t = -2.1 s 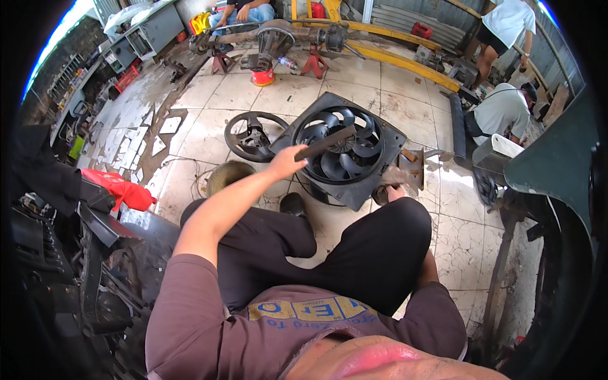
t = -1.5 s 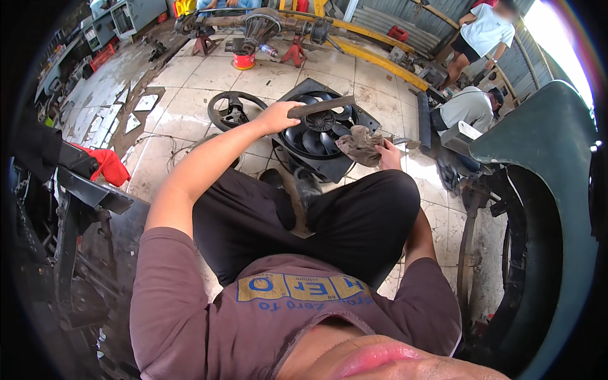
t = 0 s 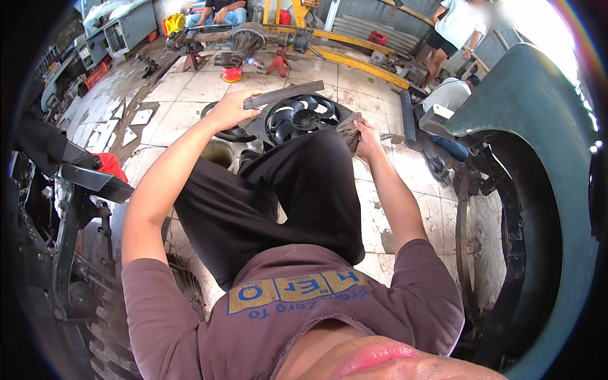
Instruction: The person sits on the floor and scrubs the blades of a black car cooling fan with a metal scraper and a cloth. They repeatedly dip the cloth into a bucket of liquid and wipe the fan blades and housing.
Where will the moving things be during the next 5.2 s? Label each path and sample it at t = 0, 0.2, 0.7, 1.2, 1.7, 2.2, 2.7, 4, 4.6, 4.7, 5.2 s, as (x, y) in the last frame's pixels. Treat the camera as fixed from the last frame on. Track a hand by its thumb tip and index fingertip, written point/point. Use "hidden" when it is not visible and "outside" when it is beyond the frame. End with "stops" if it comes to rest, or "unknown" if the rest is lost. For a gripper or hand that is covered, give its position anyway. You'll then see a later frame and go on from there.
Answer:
flat metal scraper bar: (283, 94) (287, 90) (297, 90) (314, 114) (312, 152) (315, 148) (313, 150) (311, 152) (308, 153) stops
dirty brown cloth: (349, 132) (350, 132) (357, 130) (345, 141) (343, 157) (342, 156) (344, 159) (344, 158) (321, 160) (344, 161) (346, 167)
left hand: (259, 113)/(261, 94) (263, 109)/(265, 91) (273, 107)/(275, 88) (295, 127)/(296, 113) (301, 158)/(302, 147) (299, 159)/(302, 150) (299, 162)/(303, 152) (296, 165)/(298, 153) (293, 164)/(297, 153) (293, 165)/(297, 154) (290, 168)/(296, 155)
right hand: (355, 121)/(355, 113) (354, 121)/(353, 115) (366, 118)/(368, 114) (354, 122)/(358, 116) (321, 148)/(315, 140) (315, 155)/(310, 147) (318, 150)/(315, 145) (316, 151)/(315, 146) (322, 146)/(323, 142) (319, 149)/(319, 145) (322, 154)/(321, 148)

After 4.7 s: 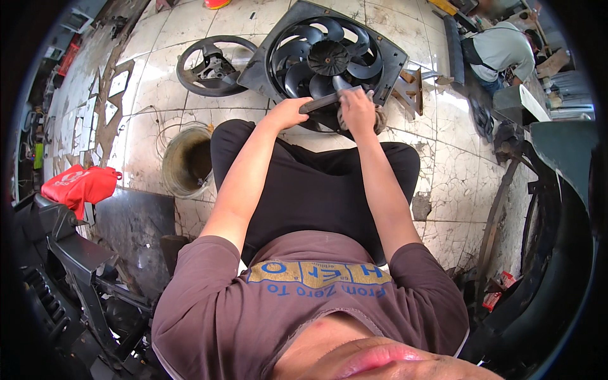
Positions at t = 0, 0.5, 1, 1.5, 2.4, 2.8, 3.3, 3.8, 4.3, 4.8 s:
dirty brown cloth: (377, 118) (380, 126) (352, 117) (375, 119) (378, 121) (376, 120) (384, 127) (354, 117) (383, 123) (359, 111)
left hand: (307, 118)/(312, 100) (303, 123)/(310, 103) (301, 123)/(309, 104) (308, 118)/(311, 101) (304, 117)/(313, 101) (305, 117)/(312, 101) (309, 117)/(313, 100) (309, 114)/(309, 98) (314, 109)/(309, 119) (309, 109)/(310, 108)
right hand: (342, 98)/(342, 92) (346, 105)/(346, 97) (359, 102)/(359, 95) (332, 112)/(329, 104) (340, 107)/(341, 99) (332, 112)/(329, 104) (353, 103)/(353, 96) (363, 99)/(366, 93) (353, 96)/(355, 89) (372, 90)/(367, 87)

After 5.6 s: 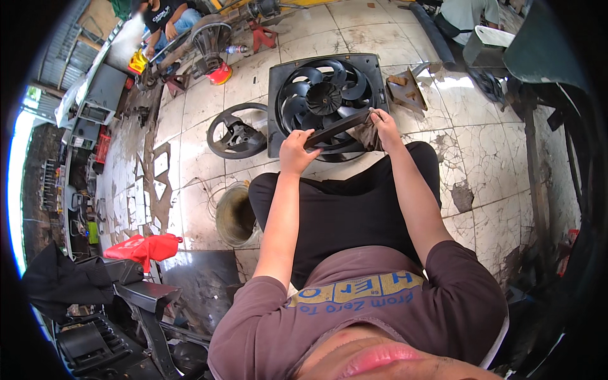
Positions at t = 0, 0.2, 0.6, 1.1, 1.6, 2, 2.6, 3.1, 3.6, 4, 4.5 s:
flat metal scraper bar: (337, 127) (338, 126) (339, 133) (320, 133) (317, 126) (327, 124) (330, 135) (332, 135) (332, 133) (333, 137) (328, 132)
dirty brown cloth: (368, 135) (368, 137) (363, 143) (354, 136) (342, 133) (371, 135) (376, 134) (377, 134) (370, 134) (355, 138) (377, 134)
left hand: (317, 148)/(312, 133) (307, 145)/(311, 128) (310, 150)/(317, 134) (305, 155)/(304, 140) (315, 154)/(316, 150) (323, 148)/(324, 146) (328, 150)/(330, 147) (328, 151)/(331, 147) (327, 152)/(330, 148) (329, 153)/(332, 150) (328, 151)/(332, 145)
right hand: (370, 113)/(366, 115) (372, 114)/(367, 115) (367, 118)/(361, 122) (356, 111)/(351, 113) (352, 120)/(357, 109) (336, 137)/(330, 132) (342, 129)/(336, 123) (345, 126)/(339, 120) (339, 139)/(333, 133) (358, 118)/(356, 111) (344, 129)/(341, 124)

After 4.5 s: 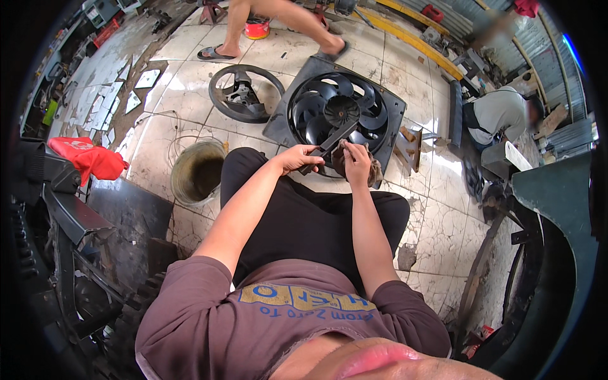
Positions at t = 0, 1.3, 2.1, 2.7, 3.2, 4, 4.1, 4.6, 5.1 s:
dirty brown cloth: (372, 169) (372, 168) (365, 165) (366, 165) (368, 167) (371, 168) (364, 166) (371, 169) (349, 156)
right hand: (347, 149)/(347, 143) (342, 154)/(336, 143) (332, 152)/(332, 141) (334, 152)/(334, 141) (336, 150)/(337, 140) (338, 150)/(339, 138) (333, 154)/(333, 142) (350, 145)/(354, 133) (362, 140)/(361, 136)

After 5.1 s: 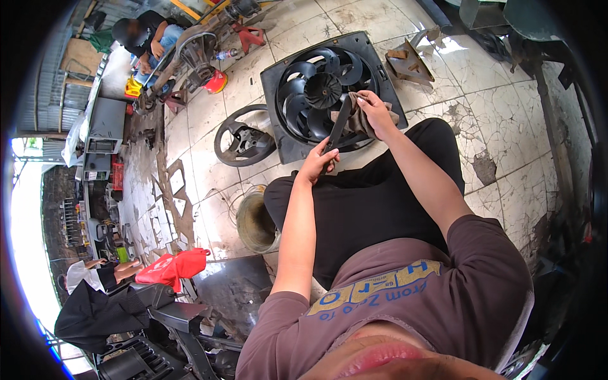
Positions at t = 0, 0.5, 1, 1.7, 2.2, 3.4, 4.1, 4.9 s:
dirty brown cloth: (359, 120) (370, 123) (379, 121) (363, 127) (364, 125) (360, 129) (378, 120) (381, 120)
left hand: (338, 150)/(338, 137) (326, 143)/(329, 140) (319, 144)/(330, 141) (334, 150)/(323, 133) (339, 150)/(329, 133) (335, 143)/(327, 127) stops
right hand: (358, 98)/(355, 94) (334, 127)/(333, 122) (342, 115)/(340, 109) (355, 105)/(350, 99) (360, 101)/(357, 96) (349, 118)/(341, 113) (345, 128)/(336, 124) (349, 126)/(339, 120)

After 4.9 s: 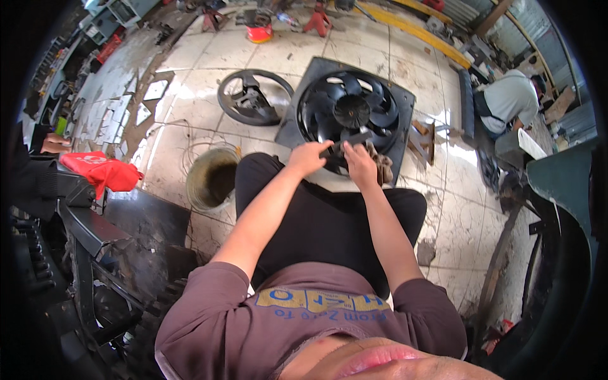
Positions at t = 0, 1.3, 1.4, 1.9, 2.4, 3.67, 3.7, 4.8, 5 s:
dirty brown cloth: (381, 166) (383, 164) (385, 165) (388, 169) (360, 155) (378, 153) stops
olive-green bucket: (213, 179) (213, 179) (213, 179) (213, 179) (213, 179) (220, 173) (219, 175) (255, 122) (260, 115)
left hand: (329, 160)/(334, 143) (331, 158)/(332, 143) (331, 158)/(332, 143) (331, 159)/(332, 144) (328, 155)/(331, 139) (206, 180)/(192, 174) (202, 187)/(185, 183) (241, 143)/(227, 129) (249, 135)/(233, 123)
right hand: (353, 153)/(351, 142) (353, 150)/(352, 138) (355, 148)/(355, 136) (356, 146)/(357, 135) (362, 132)/(364, 122) (252, 147)/(253, 139) (249, 152)/(252, 144) (286, 105)/(289, 97) (289, 102)/(291, 93)

